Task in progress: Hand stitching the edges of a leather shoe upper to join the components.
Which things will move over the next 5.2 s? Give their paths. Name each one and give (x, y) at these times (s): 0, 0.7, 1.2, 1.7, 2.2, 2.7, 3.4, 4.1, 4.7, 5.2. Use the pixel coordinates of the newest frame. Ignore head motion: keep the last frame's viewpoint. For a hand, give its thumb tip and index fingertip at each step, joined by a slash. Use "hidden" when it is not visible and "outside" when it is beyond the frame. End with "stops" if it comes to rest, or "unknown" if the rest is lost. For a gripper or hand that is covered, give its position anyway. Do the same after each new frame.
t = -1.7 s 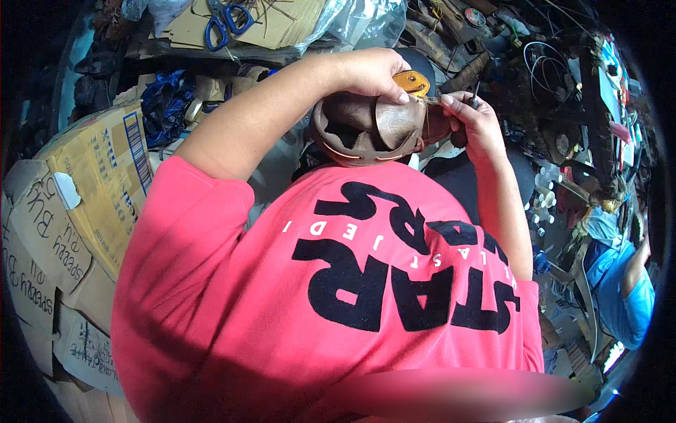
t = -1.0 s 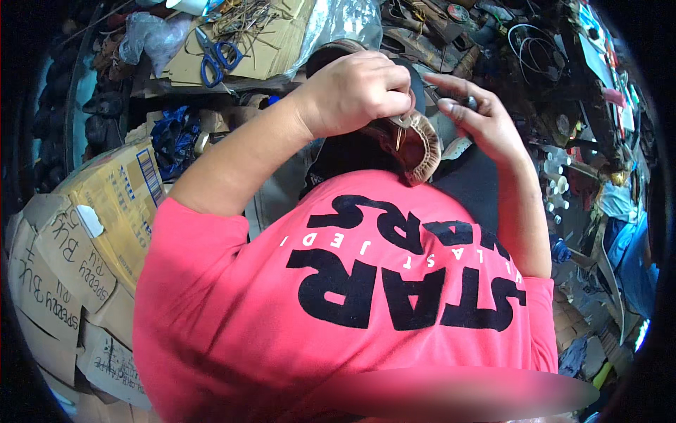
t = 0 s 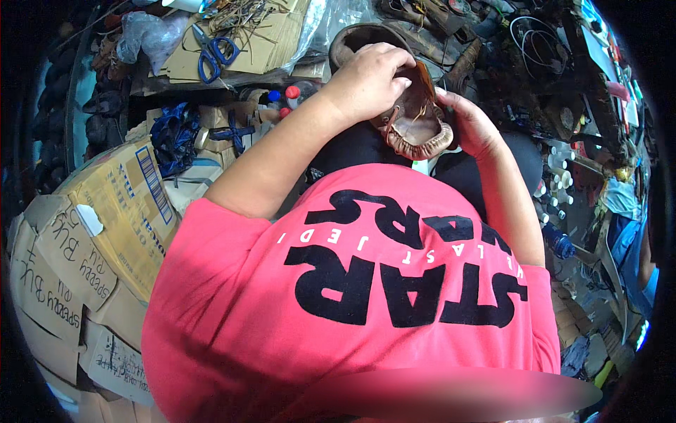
brown leather shoe upper: (401, 100) (404, 104) (403, 100) (397, 88) (396, 94) (401, 114) (404, 109) (364, 94) (361, 83) (353, 65)
dark-handled stitching awl: (453, 125) (455, 121) (454, 121) (446, 130) (444, 132) (456, 129) (454, 128) (433, 124) (416, 83) (400, 74)
tan stitching thread with needle: (418, 111) (421, 109) (423, 114) (413, 134) (428, 125) (424, 113) (420, 111) (392, 100) (367, 91) (369, 65)
left hand: (407, 81)/(411, 61) (411, 91)/(406, 82) (407, 106)/(408, 100) (407, 129)/(408, 123) (406, 143)/(412, 138) (418, 92)/(417, 84) (422, 102)/(419, 78) (423, 81)/(386, 75) (376, 72)/(385, 67) (357, 48)/(368, 42)
right hand: (439, 88)/(419, 94) (443, 85)/(440, 88) (444, 88)/(441, 91) (415, 105)/(418, 97) (423, 97)/(421, 98) (438, 93)/(431, 102) (452, 87)/(441, 98) (416, 84)/(399, 88) (397, 89)/(398, 72) (376, 78)/(373, 62)

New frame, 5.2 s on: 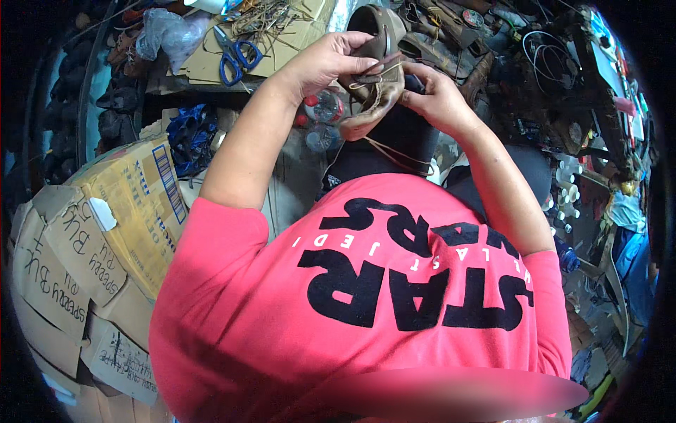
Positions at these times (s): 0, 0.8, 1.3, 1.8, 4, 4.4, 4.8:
brown leather shoe upper: (374, 76) (399, 97) (397, 93) (403, 73) (363, 140) (343, 103) (349, 93)
dark-handled stitching awl: (418, 87) (525, 126) (538, 140) (478, 93) hidden hidden hidden
tan stitching thread with needle: (389, 76) (463, 106) (472, 111) (461, 72) (422, 31) (363, 21) (369, 5)
left hand: (379, 60)/(389, 54) (420, 94)/(421, 96) (408, 93)/(411, 93) (407, 94)/(396, 83) (361, 120)/(387, 101) (326, 78)/(340, 50) (322, 67)/(336, 47)
right hand: (395, 89)/(392, 74) (506, 119)/(525, 136) (518, 136)/(534, 149) (522, 69)/(495, 57) outside outside outside

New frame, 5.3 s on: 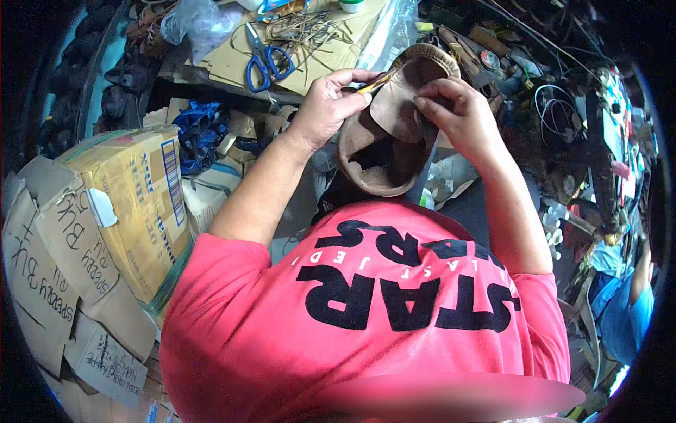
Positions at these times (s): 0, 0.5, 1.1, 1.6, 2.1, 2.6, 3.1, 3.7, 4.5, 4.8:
brown leather shoe upper: (393, 122) (396, 101) (409, 136) (423, 158) (419, 156) (417, 156) (414, 162) (414, 159) (414, 156) (417, 154)
tan stitching thread with needle: (404, 90) (499, 137) (516, 154) (456, 135) (447, 130) (447, 133) (441, 125) (450, 132) (457, 131) (458, 127)
left hand: (370, 99)/(381, 82) (358, 75)/(371, 57) (396, 103)/(406, 95) (426, 121)/(433, 115) (423, 119)/(430, 114) (424, 120)/(431, 117) (428, 126)/(433, 119) (435, 126)/(435, 118) (436, 125)/(438, 120) (439, 126)/(442, 122)
right hand: (419, 103)/(425, 97) (545, 193)/(544, 197) (611, 278)/(613, 268) (472, 157)/(470, 144) (460, 147)/(456, 136) (459, 147)/(457, 136) (455, 150)/(443, 123) (461, 155)/(454, 144) (463, 151)/(456, 144) (466, 148)/(458, 140)

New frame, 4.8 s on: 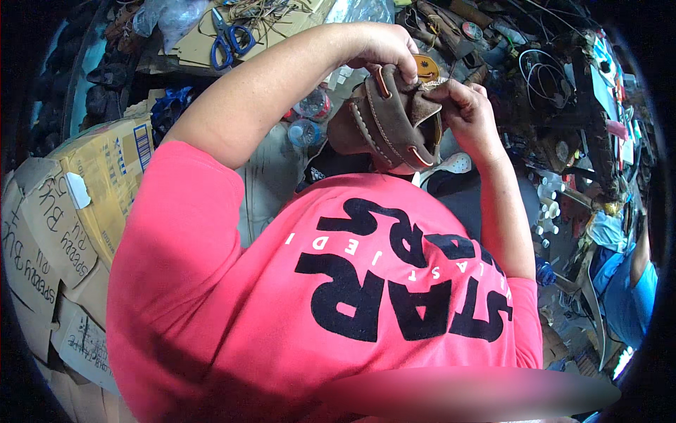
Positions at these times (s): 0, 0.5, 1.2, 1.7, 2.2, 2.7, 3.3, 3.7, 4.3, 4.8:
brown leather shoe upper: (389, 116) (385, 117) (392, 127) (391, 125) (387, 127) (389, 131) (387, 135) (392, 126) (403, 131) (401, 125)
tan stitching thread with needle: (431, 86) (427, 85) (432, 96) (428, 98) (424, 97) (425, 99) (426, 97) (430, 91) (428, 91) (424, 92)
right hand: (441, 107)/(431, 98) (438, 108)/(420, 90) (450, 122)/(443, 93) (442, 120)/(440, 109) (438, 115)/(435, 108) (437, 112)/(432, 94) (436, 122)/(428, 111) (443, 115)/(438, 102) (427, 98)/(434, 93) (429, 98)/(430, 93)

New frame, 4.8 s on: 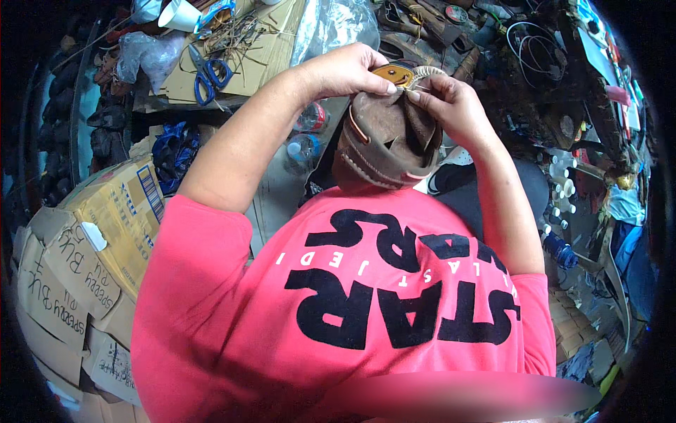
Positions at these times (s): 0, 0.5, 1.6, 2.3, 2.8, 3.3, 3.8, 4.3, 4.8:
brown leather shoe upper: (389, 129) (384, 133) (372, 124) (369, 123) (370, 125) (379, 138) (387, 134) (389, 131) (380, 130)
tan stitching thread with needle: (407, 90) (413, 93) (408, 92) (401, 89) (404, 89) (410, 95) (420, 92) stops
right hand: (412, 96)/(414, 89) (438, 110)/(430, 94) (430, 107)/(425, 94) (425, 102)/(421, 92) (423, 102)/(420, 94) (430, 116)/(414, 105) (438, 117)/(422, 102) (441, 111)/(425, 103) (433, 112)/(431, 101)

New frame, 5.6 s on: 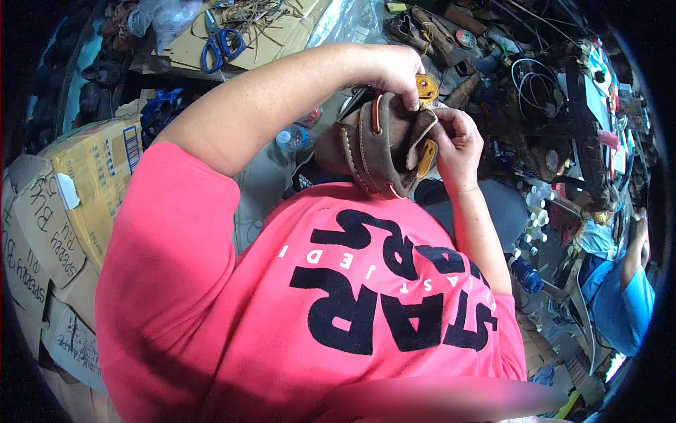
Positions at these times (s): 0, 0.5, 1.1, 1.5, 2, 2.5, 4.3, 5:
tan stitching thread with needle: (431, 107) (433, 108) (433, 106) (432, 113) (434, 113) (424, 103) (425, 114) (415, 109)
left hand: (411, 111)/(412, 99) (413, 110)/(414, 100) (415, 111)/(416, 98) (411, 115)/(411, 101) (412, 118)/(414, 104) (411, 109)/(406, 92) (402, 113)/(408, 107) (397, 106)/(403, 104)
right hand: (428, 122)/(432, 117) (432, 130)/(434, 119) (436, 123)/(436, 115) (442, 134)/(434, 121) (441, 133)/(436, 124) (427, 108)/(433, 110) (444, 135)/(440, 122) (435, 132)/(429, 120)

